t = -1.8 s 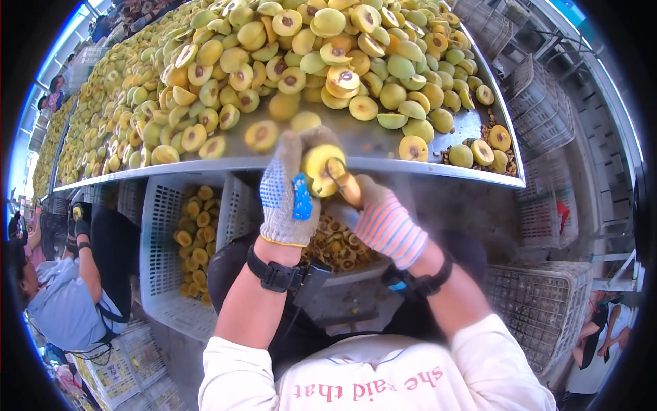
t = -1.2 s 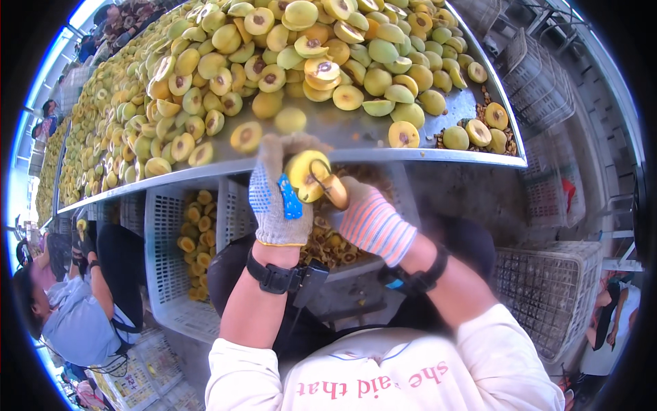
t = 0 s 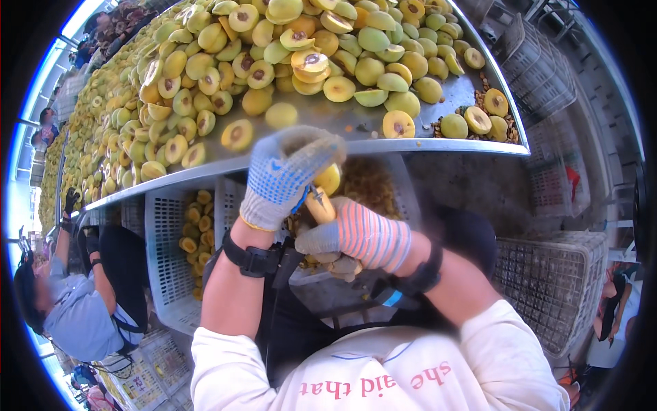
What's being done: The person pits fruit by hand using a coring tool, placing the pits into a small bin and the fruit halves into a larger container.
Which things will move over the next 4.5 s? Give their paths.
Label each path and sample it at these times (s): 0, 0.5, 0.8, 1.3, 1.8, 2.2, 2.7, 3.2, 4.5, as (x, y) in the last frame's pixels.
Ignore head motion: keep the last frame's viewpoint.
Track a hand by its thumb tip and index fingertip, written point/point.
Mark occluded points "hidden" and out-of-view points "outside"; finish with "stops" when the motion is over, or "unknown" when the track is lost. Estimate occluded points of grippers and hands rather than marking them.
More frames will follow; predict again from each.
wooden-handled coring tool: (319, 204) (330, 221) (335, 246) (321, 226) (319, 188) (327, 191) (324, 202) (326, 220) (354, 192)
yellow peach half: (324, 178) (306, 172) (280, 190) hidden hidden hidden hidden hidden hidden
yellow peach half: (236, 135) (236, 135) (236, 135) (236, 135) (293, 183) (302, 182) (306, 179) (322, 193) hidden
yellow-green peach half: (281, 115) (281, 115) (281, 115) (281, 115) (281, 115) (281, 115) (281, 115) (281, 115) (283, 129)
left hand: (328, 145)/(331, 143) (268, 129)/(318, 143) (256, 162)/(284, 164) (217, 134)/(200, 126) (275, 160)/(288, 147) (283, 146)/(306, 152) (289, 144)/(313, 145) (301, 153)/(334, 172) (270, 103)/(294, 113)
right hand: (299, 245)/(314, 245) (324, 263)/(326, 254) (347, 273)/(347, 253) (319, 256)/(327, 233) (303, 221)/(307, 193) (312, 224)/(321, 200) (308, 244)/(307, 231) (324, 263)/(331, 258) (340, 219)/(353, 200)

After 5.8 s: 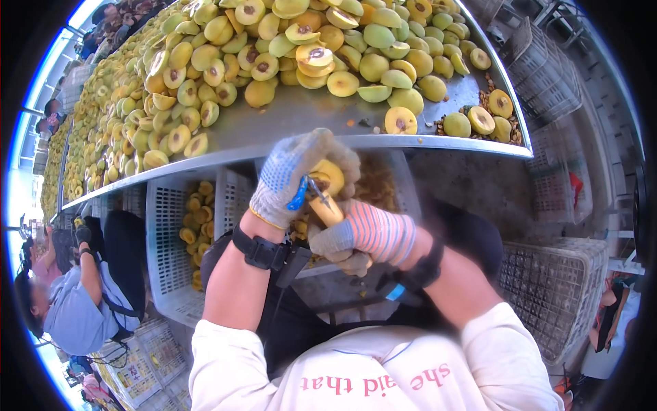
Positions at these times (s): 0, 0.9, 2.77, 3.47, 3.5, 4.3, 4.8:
wooden-handled coring tool: (325, 209) (417, 175) (311, 197) (311, 223) (310, 226) (328, 218) (323, 190)
yellow peach half: (400, 121) (405, 120) (301, 166) (315, 201) (316, 204) hidden hidden
pale yellow peach half: (196, 145) (196, 145) (196, 145) (196, 145) (196, 145) (231, 152) (271, 162)
left hand: (311, 123)/(342, 158) (403, 118)/(391, 98) (279, 136)/(301, 140) (307, 156)/(324, 164) (308, 162)/(326, 169) (203, 144)/(182, 137) (274, 160)/(281, 127)
right hand: (315, 244)/(322, 242) (394, 195)/(406, 178) (293, 234)/(298, 229) (305, 263)/(314, 258) (305, 265)/(315, 260) (329, 238)/(338, 218) (305, 223)/(312, 197)

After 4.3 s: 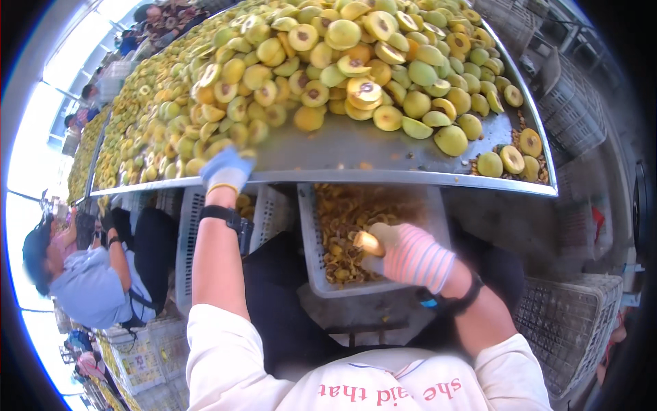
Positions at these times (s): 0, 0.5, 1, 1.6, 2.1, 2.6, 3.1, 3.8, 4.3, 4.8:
wooden-handled coring tool: (368, 242) (367, 217) (367, 218) (359, 237) (384, 238) (411, 224) (420, 221) (417, 206) (372, 213) (378, 239)
pale yellow peach half: (288, 173) (328, 189) (355, 200) (359, 210) (334, 207) hidden hidden hidden hidden hidden
yellow peach half: (387, 117) (387, 117) (387, 117) (387, 117) (387, 117) (387, 117) (392, 132) (400, 161) (361, 192) (373, 212)
left hand: (252, 158)/(231, 148) (329, 185)/(335, 155) (333, 164)/(356, 164) (350, 174)/(361, 184) (288, 161)/(337, 173) (380, 131)/(370, 111) (394, 133)/(378, 122) (393, 161)/(401, 133) (339, 157)/(370, 163) (358, 172)/(385, 188)
right hand: (367, 261)/(376, 243) (348, 245)/(356, 222) (353, 242)/(356, 218) (346, 267)/(348, 260) (389, 268)/(390, 256) (400, 245)/(413, 224) (407, 240)/(419, 224) (394, 229)/(404, 210) (350, 239)/(355, 214) (374, 270)/(382, 271)

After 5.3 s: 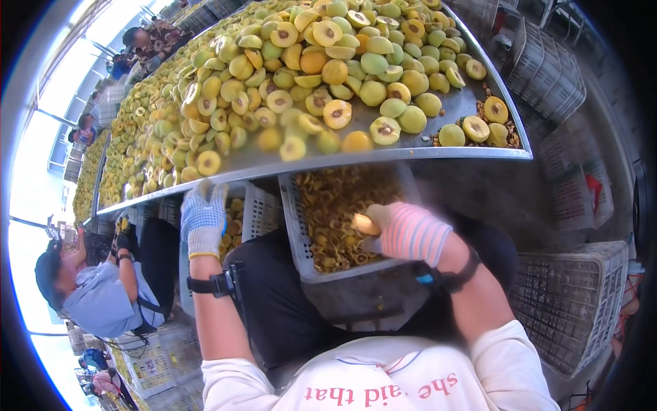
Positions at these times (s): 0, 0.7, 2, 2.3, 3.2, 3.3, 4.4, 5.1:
wooden-handled coring tool: (364, 223) (342, 186) (328, 204) (322, 208) (323, 218) (320, 218) (372, 202) (417, 170)
yellow-green peach half: (293, 149) (310, 166) (314, 178) (315, 186) (325, 200) (320, 196) hidden hidden
orange peach half: (356, 143) (356, 143) (356, 143) (356, 143) (356, 143) (356, 143) (356, 143) (343, 153)
left hand: (225, 181)/(217, 178) (319, 165)/(314, 140) (296, 159)/(315, 159) (308, 159)/(320, 163) (329, 169)/(336, 181) (309, 157)/(328, 178) (332, 139)/(311, 127) (365, 138)/(352, 125)
right hand: (367, 243)/(376, 228) (320, 210)/(330, 189) (314, 226)/(321, 214) (307, 236)/(317, 236) (309, 248)/(321, 252) (308, 247)/(320, 249) (356, 225)/(366, 210) (389, 186)/(400, 180)

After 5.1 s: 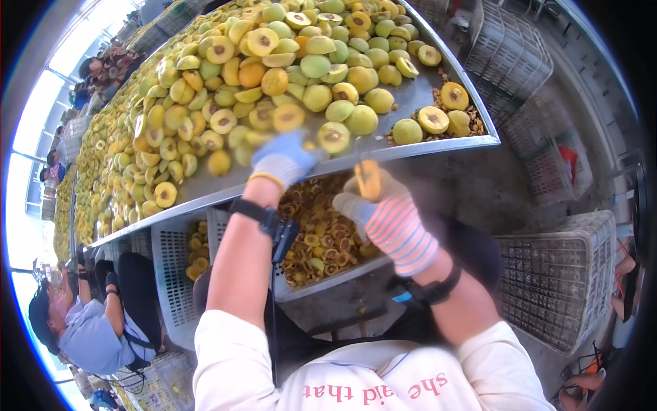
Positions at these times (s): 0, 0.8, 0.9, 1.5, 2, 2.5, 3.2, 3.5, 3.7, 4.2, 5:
wooden-handled coring tool: (368, 180) (298, 208) (296, 209) (290, 228) (296, 235) (324, 218) (310, 220) (314, 211) (316, 208) (333, 212) (305, 200)
orange peach half: (287, 171) (265, 194) (263, 196) (267, 205) (275, 207) (269, 201) (272, 203) (278, 207) (275, 214) hidden hidden
green peach half: (333, 137) (333, 137) (333, 137) (333, 137) (333, 137) (333, 137) (333, 137) (333, 137) (333, 137) (333, 137) (264, 188)
left hand: (313, 148)/(300, 136) (237, 165)/(276, 166) (237, 168)/(274, 169) (266, 183)/(274, 180) (256, 176)/(287, 185) (259, 182)/(264, 170) (262, 191)/(267, 183) (269, 198)/(275, 195) (268, 204)/(274, 202) (211, 185)/(198, 170) (274, 184)/(268, 159)
right hand: (338, 202)/(351, 193) (288, 232)/(301, 212) (289, 232)/(299, 212) (281, 255)/(285, 239) (292, 270)/(301, 262) (316, 244)/(330, 224) (323, 231)/(324, 217) (328, 218)/(332, 212) (334, 214)/(337, 210) (334, 231)/(346, 210) (290, 223)/(303, 203)

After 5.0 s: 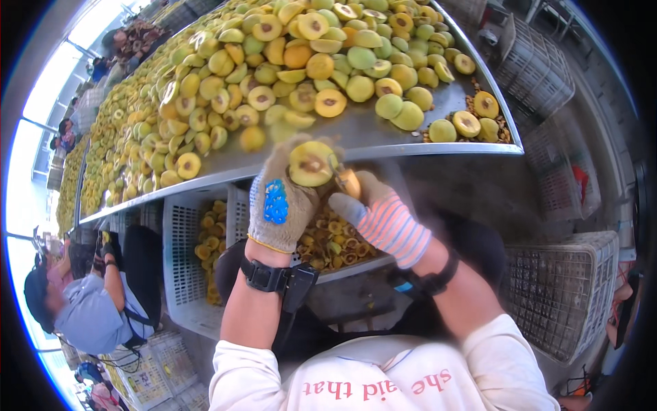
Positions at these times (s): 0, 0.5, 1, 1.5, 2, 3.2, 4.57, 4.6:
wooden-handled coring tool: (347, 182) (333, 173) (341, 180) (339, 190) (337, 181) (330, 184) (322, 209) (322, 211)
green peach half: (312, 163) (304, 181) (291, 175) (306, 182) (307, 182) (304, 197) (291, 201) (291, 203)
left hand: (321, 161)/(315, 137) (300, 198)/(295, 149) (284, 176)/(289, 156) (290, 167)/(311, 173) (290, 173)/(307, 174) (290, 186)/(300, 180) (270, 166)/(293, 162) (272, 165)/(294, 162)
right hand: (330, 203)/(342, 185) (315, 199)/(322, 169) (344, 195)/(343, 172) (363, 201)/(351, 180) (349, 182)/(353, 181) (351, 193)/(350, 187) (318, 231)/(325, 208) (318, 230)/(324, 207)

